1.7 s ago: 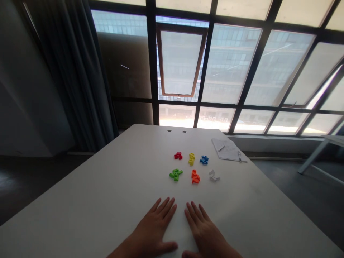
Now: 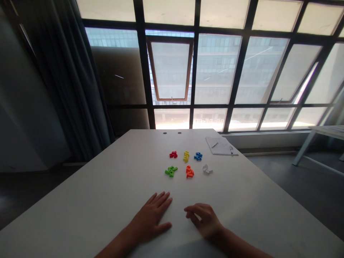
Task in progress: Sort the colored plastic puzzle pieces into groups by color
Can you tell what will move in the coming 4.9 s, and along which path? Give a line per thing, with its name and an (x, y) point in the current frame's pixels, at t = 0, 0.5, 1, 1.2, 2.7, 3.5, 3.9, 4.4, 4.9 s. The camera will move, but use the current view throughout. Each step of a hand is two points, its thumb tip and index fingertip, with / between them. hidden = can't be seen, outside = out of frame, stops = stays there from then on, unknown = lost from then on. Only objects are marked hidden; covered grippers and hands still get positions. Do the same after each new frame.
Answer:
green puzzle pieces: (171, 171) (171, 171) (171, 171) (171, 171) (140, 181) (134, 180) stops
red puzzle pieces: (173, 155) (173, 155) (174, 154) (181, 152) (144, 171) (138, 169) stops
yellow puzzle pieces: (186, 156) (186, 156) (186, 156) (186, 157) (150, 182) (144, 172) stops
blue puzzle pieces: (198, 156) (198, 156) (197, 158) (193, 158) (153, 169) (153, 166) stops
orange puzzle pieces: (190, 172) (190, 172) (190, 172) (190, 172) (161, 191) (150, 179) stops
left hand: (169, 226)/(174, 199) (161, 181)/(161, 173) (177, 156)/(173, 150) (186, 153)/(184, 150) unknown
right hand: (189, 213)/(183, 213) (210, 165)/(213, 159) (195, 152)/(198, 148) (188, 151)/(189, 149) (149, 166)/(151, 163) (196, 183)/(192, 177) stops

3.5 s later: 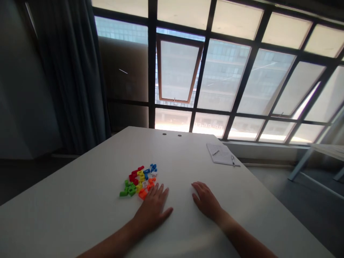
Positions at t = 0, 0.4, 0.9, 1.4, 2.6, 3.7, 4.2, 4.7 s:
left hand: (172, 209)/(169, 190) (170, 210)/(173, 195) (163, 207)/(168, 195) (175, 225)/(179, 221) (166, 208)/(172, 199) (166, 208)/(172, 199) (174, 233)/(178, 197) (175, 239)/(180, 203)
right hand: (196, 194)/(192, 186) (194, 195)/(190, 187) (194, 195)/(190, 187) (194, 195)/(190, 187) (194, 195)/(191, 187) (193, 198)/(191, 188) (188, 233)/(188, 199) (189, 249)/(186, 204)

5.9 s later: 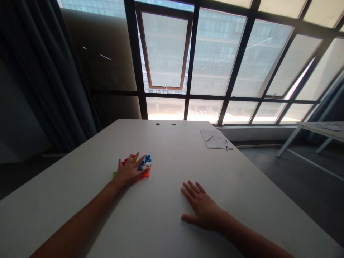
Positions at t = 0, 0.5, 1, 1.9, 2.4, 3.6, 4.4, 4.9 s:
green puzzle pieces: (119, 179) (119, 179) (119, 179) (119, 179) (119, 179) (119, 179) (119, 179) (159, 204)
red puzzle pieces: (128, 159) (130, 158) (131, 159) hidden hidden hidden (166, 189) (166, 189)
yellow puzzle pieces: (133, 163) (135, 159) hidden hidden hidden hidden (171, 199) (171, 199)
blue puzzle pieces: (145, 161) (146, 159) (146, 160) (147, 159) (143, 163) (180, 190) (179, 198) (179, 198)
orange puzzle pieces: (145, 174) (147, 174) (147, 175) (143, 174) (143, 175) (175, 209) (175, 215) (175, 215)
white puzzle pieces: (148, 166) (148, 164) (148, 165) hidden hidden hidden (179, 208) (179, 208)
green puzzle piece: (114, 173) (114, 173) (114, 173) (114, 173) (114, 173) (114, 173) (114, 173) (134, 186)
left hand: (148, 169)/(145, 156) (151, 168)/(149, 157) (151, 169)/(149, 159) (152, 163)/(151, 157) (145, 168)/(146, 160) (182, 198)/(185, 186) (149, 178)/(151, 171) (157, 186)/(161, 177)

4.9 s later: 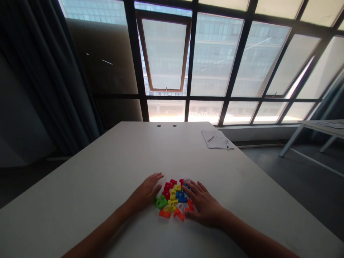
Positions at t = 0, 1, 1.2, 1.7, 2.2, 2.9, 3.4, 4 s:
green puzzle piece: (137, 189) (155, 196) stops
red puzzle piece: (182, 181) (182, 181) (182, 181) (183, 180) (190, 176) (189, 181) (194, 171) (182, 154)
white puzzle piece: hidden (187, 181) (187, 181) (188, 179) (194, 172) stops
left hand: (160, 185)/(163, 177) (157, 186)/(161, 186) (156, 186)/(160, 185) (149, 182)/(148, 185) stops

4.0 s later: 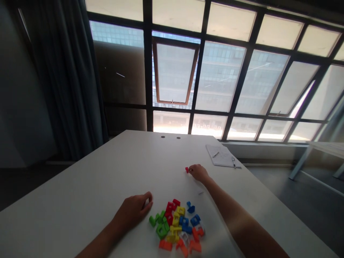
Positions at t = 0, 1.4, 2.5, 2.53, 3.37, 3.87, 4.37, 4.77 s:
red puzzle piece: (187, 170) (179, 159) stops
blue puzzle piece: (191, 208) (191, 208) (191, 207) (191, 207) (202, 183) (204, 164) (206, 161) (205, 160)
white puzzle piece: (200, 193) (204, 194) (221, 185) stops
right hand: (189, 172)/(188, 173) (207, 197)/(202, 195) (198, 216)/(190, 212) (197, 216)/(190, 213) (203, 199)/(202, 187) (199, 171)/(202, 167) (200, 165)/(203, 163) (200, 166)/(203, 161)

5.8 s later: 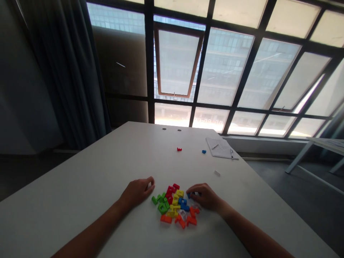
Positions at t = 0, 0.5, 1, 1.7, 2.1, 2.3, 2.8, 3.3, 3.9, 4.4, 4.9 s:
blue puzzle piece: (190, 195) (197, 179) (195, 173) (203, 157) stops
white puzzle piece: (198, 208) (198, 208) (198, 208) (198, 208) (198, 208) (198, 208) (198, 208) (198, 207) (204, 185) (204, 183) (204, 180)
orange puzzle piece: (194, 211) (194, 211) (194, 211) (194, 211) (194, 211) (194, 211) (194, 211) (194, 211) (199, 187) stops
right hand: (190, 195)/(185, 194) (202, 175)/(199, 172) (197, 181)/(196, 172) (192, 159)/(201, 156) (195, 159)/(202, 155) (196, 160)/(202, 157) (195, 165)/(195, 164) (199, 205)/(194, 202) (204, 185)/(202, 184) (204, 189)/(205, 177) (204, 186)/(205, 178)

